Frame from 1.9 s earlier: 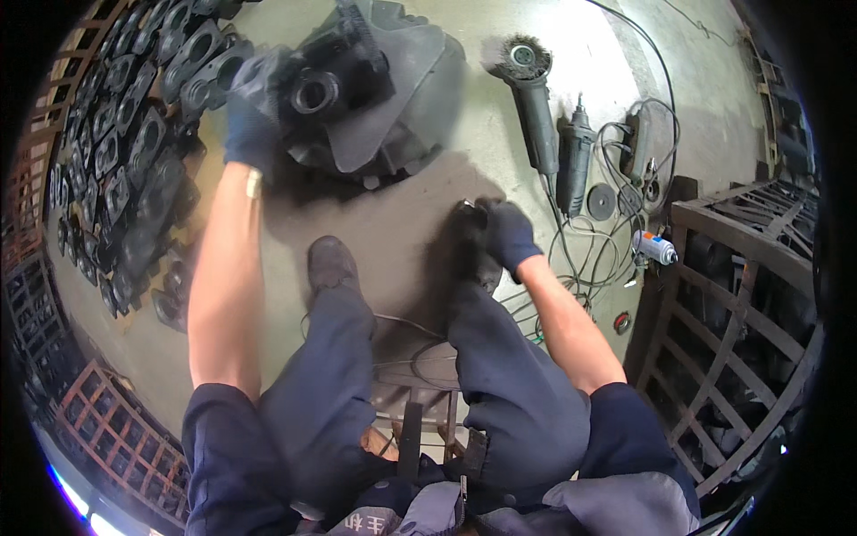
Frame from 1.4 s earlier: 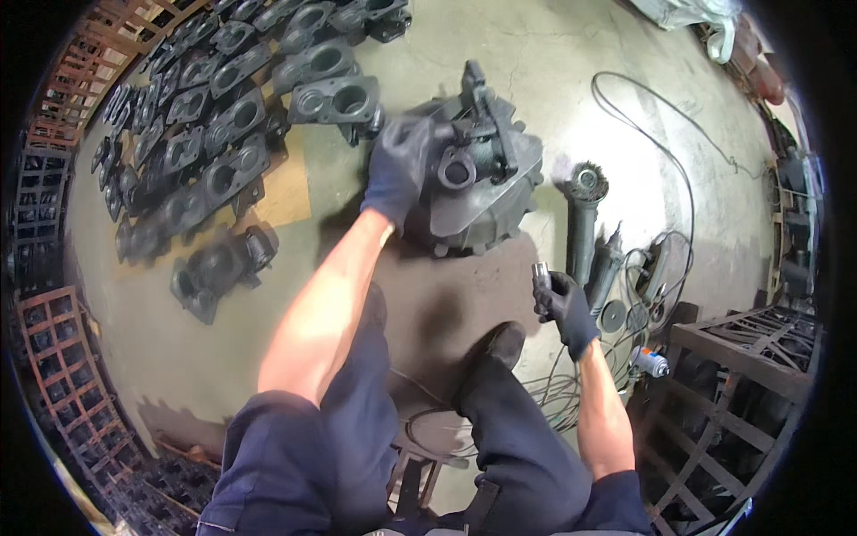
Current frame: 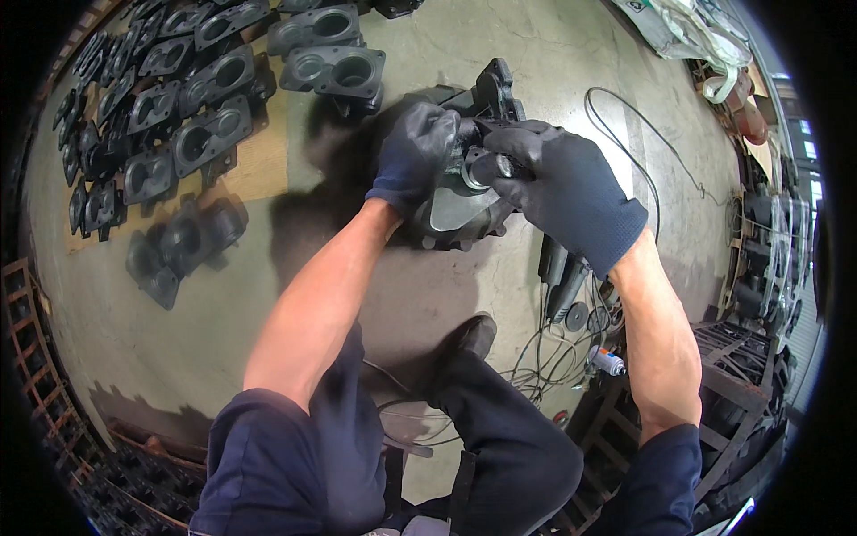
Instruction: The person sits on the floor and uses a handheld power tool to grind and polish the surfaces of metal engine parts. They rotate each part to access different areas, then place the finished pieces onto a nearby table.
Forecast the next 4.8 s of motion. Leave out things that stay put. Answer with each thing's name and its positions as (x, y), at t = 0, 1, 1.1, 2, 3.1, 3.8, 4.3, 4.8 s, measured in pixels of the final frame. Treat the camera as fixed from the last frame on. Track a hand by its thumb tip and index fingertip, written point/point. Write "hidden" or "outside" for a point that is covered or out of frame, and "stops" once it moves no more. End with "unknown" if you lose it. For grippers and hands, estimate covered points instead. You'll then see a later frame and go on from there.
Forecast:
dark cast metal housing with square flange: (475, 134) (475, 133) (478, 134) (484, 126) (462, 143) (517, 153) (780, 328) hidden
small metal flashlight: (495, 165) (491, 159) (495, 160) hidden (513, 287) (500, 310) stops
left hand: (450, 122)/(448, 123) (454, 115)/(452, 126) (453, 114)/(450, 126) (453, 134)/(457, 132) (386, 126)/(401, 133) (451, 136)/(463, 121) (788, 136)/(760, 162) unknown
right hand: (517, 172)/(498, 144) (482, 172)/(507, 149) (483, 175)/(510, 157) (463, 173)/(488, 165) (520, 280)/(526, 276) (561, 143)/(536, 133) (799, 286)/(779, 251) unknown

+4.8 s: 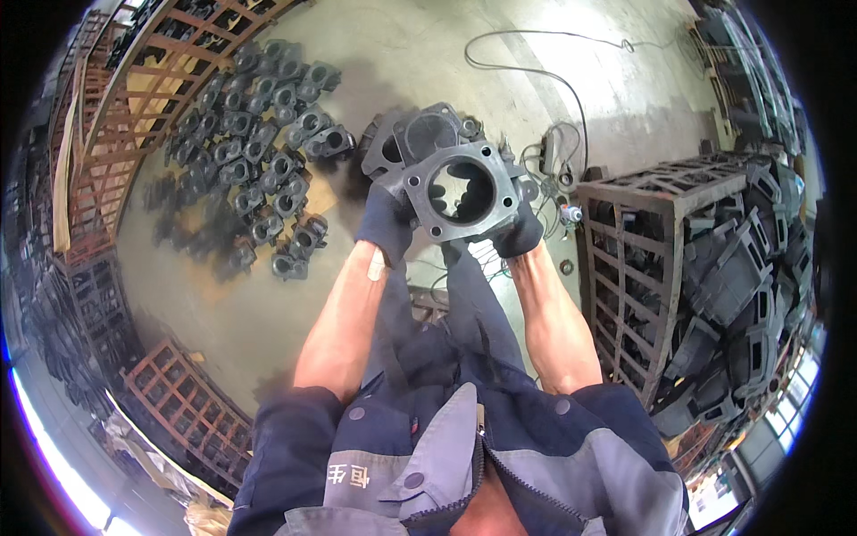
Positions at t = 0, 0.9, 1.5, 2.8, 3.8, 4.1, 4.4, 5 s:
dark cast metal housing with square flange: (453, 181) (302, 220) (199, 329) (271, 465) (313, 491) (318, 492) (322, 495) (317, 480)
left hand: (415, 171)/(427, 165) (282, 240)/(287, 237) (200, 344)/(195, 336) (276, 476)/(271, 474) (316, 497)/(313, 496) (330, 497)/(322, 495) (336, 490)/(327, 489) (341, 465)/(330, 467)
right hand: (460, 202)/(463, 174) (314, 246)/(294, 218) (187, 304)/(184, 308) (241, 450)/(250, 456) (289, 490)/(300, 490) (296, 495)/(307, 496) stops

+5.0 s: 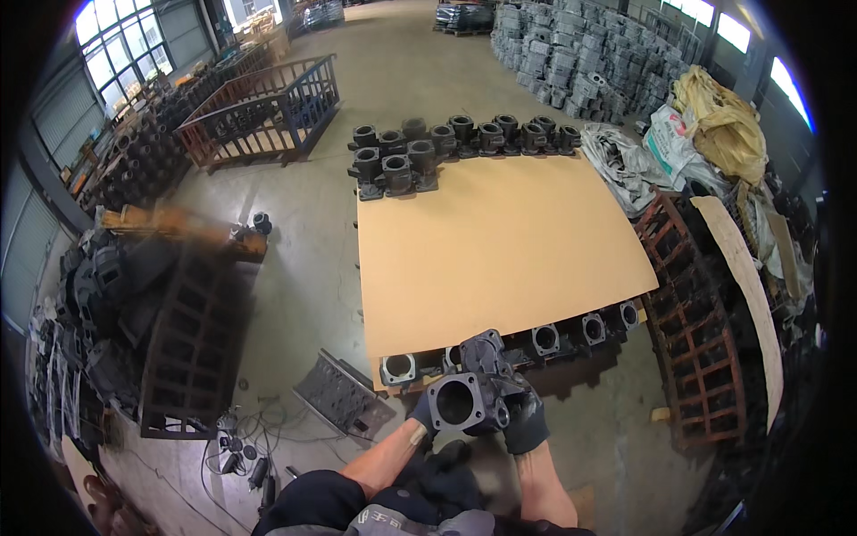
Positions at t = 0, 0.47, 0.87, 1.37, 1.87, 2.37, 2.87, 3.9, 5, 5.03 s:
dark cast metal housing with square flange: (471, 391) (469, 351) (444, 319) (446, 334) (430, 322) (422, 309) (475, 294) (491, 267) (491, 242) (489, 235)
left hand: (443, 381)/(465, 378) (435, 363)/(436, 354) (430, 324)/(448, 321) (445, 335)/(461, 330) (428, 327)/(445, 317) (419, 315)/(432, 308) (442, 298)/(446, 293) (480, 266)/(479, 266) (431, 263)/(416, 250) (431, 264)/(416, 250)
right hand: (502, 393)/(497, 376) (497, 346)/(482, 338) (455, 322)/(455, 312) (519, 285)/(512, 273) (494, 288)/(485, 288) (477, 289)/(471, 285) (492, 296)/(485, 284) (497, 275)/(506, 275) (499, 241)/(507, 244) (498, 234)/(506, 236)

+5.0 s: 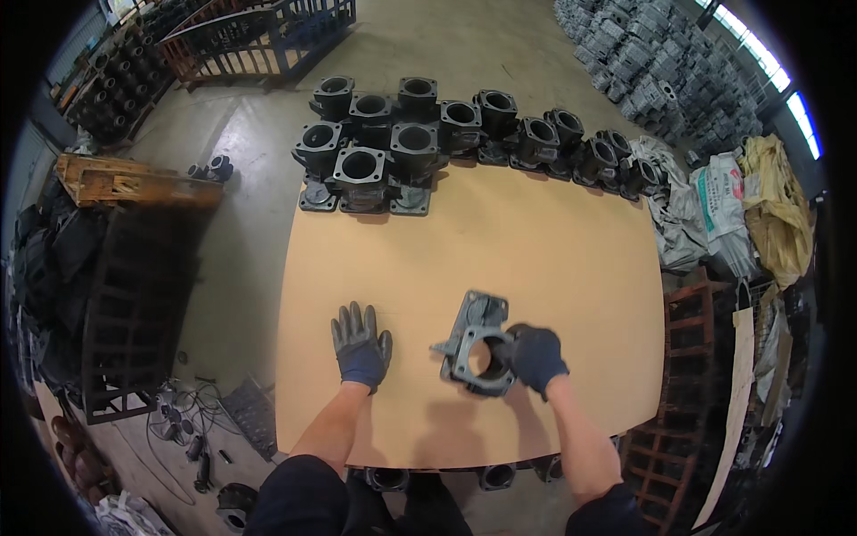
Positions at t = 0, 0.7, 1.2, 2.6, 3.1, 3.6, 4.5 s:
dark cast metal housing with square flange: (479, 346) (474, 210) (471, 196) (467, 186) (463, 188) (463, 188) hidden
left hand: (385, 334)/(368, 307) (388, 339)/(371, 313) (389, 341)/(373, 317) (387, 341)/(370, 316) (384, 338)/(367, 312) (405, 382)/(398, 368) outside
right hand: (495, 344)/(506, 340) (489, 206)/(495, 204) (487, 191)/(493, 189) (475, 192)/(479, 200) (477, 191)/(474, 188) (473, 466)/(475, 464) (298, 495)/(299, 486)

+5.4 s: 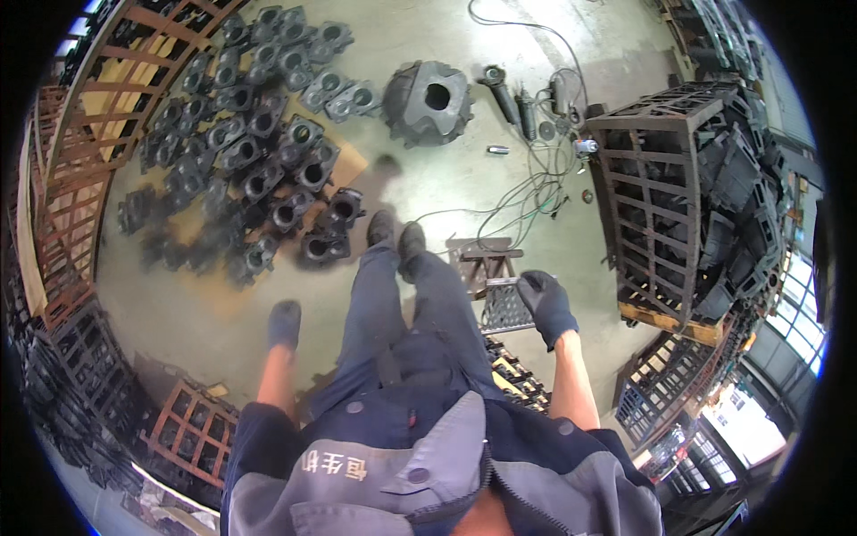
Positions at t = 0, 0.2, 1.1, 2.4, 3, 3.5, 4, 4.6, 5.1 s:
left hand: (295, 308)/(294, 310) (299, 340)/(296, 342) (298, 211)/(299, 211) (454, 161)/(450, 165) (403, 285)/(393, 286) (466, 336)/(456, 342) (441, 322)/(431, 312) (469, 289)/(459, 284) (419, 261)/(410, 256)
right hand: (519, 282)/(524, 277) (520, 263)/(522, 259) (496, 304)/(495, 302) (627, 266)/(618, 268) (628, 252)/(624, 253) (637, 194)/(635, 192) (595, 214)/(596, 212) (532, 130)/(532, 126) (529, 148)/(530, 147)

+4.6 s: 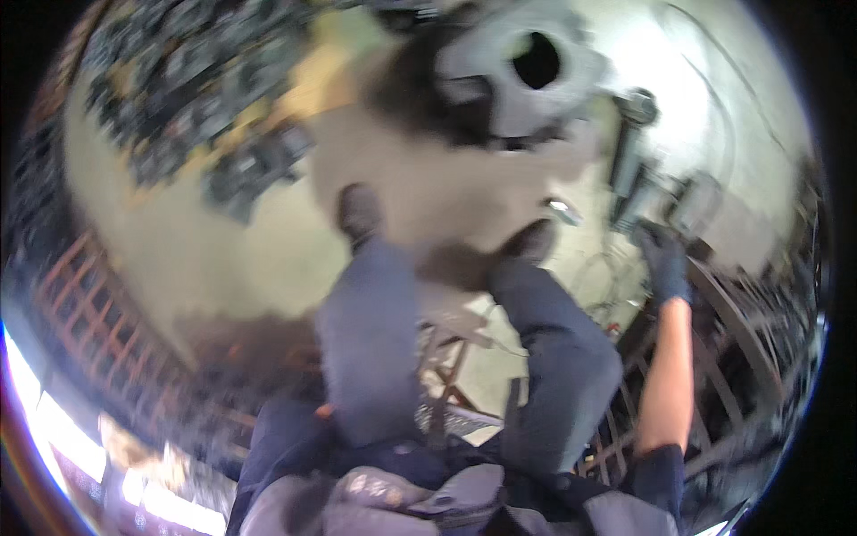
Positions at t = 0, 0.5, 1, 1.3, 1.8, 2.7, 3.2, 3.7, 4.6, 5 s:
dark cast metal housing with square flange: (279, 150) (279, 150) (279, 150) (266, 157) (300, 162) (544, 84) (533, 50) (549, 76) stops
angle grinder with wire brush: (628, 145) (628, 145) (628, 145) (628, 145) (628, 145) (628, 145) (628, 145) (628, 145) (616, 124) (634, 184)
left hand: (390, 369)/(384, 351) (353, 286)/(346, 268) (294, 239)/(273, 216) (293, 177)/(267, 159) (293, 158)/(285, 164) (561, 66)/(531, 43) (537, 34)/(514, 15) (559, 41)/(558, 45) (582, 196)/(598, 183) (607, 243)/(589, 213)
right hand: (642, 234)/(643, 226) (615, 253)/(615, 248) (533, 342)/(530, 338) (556, 342)/(553, 340) (562, 340)/(560, 339) (624, 215)/(621, 206) (585, 209)/(583, 205) (610, 199)/(615, 194) (590, 142)/(594, 149) (619, 197)/(610, 194)

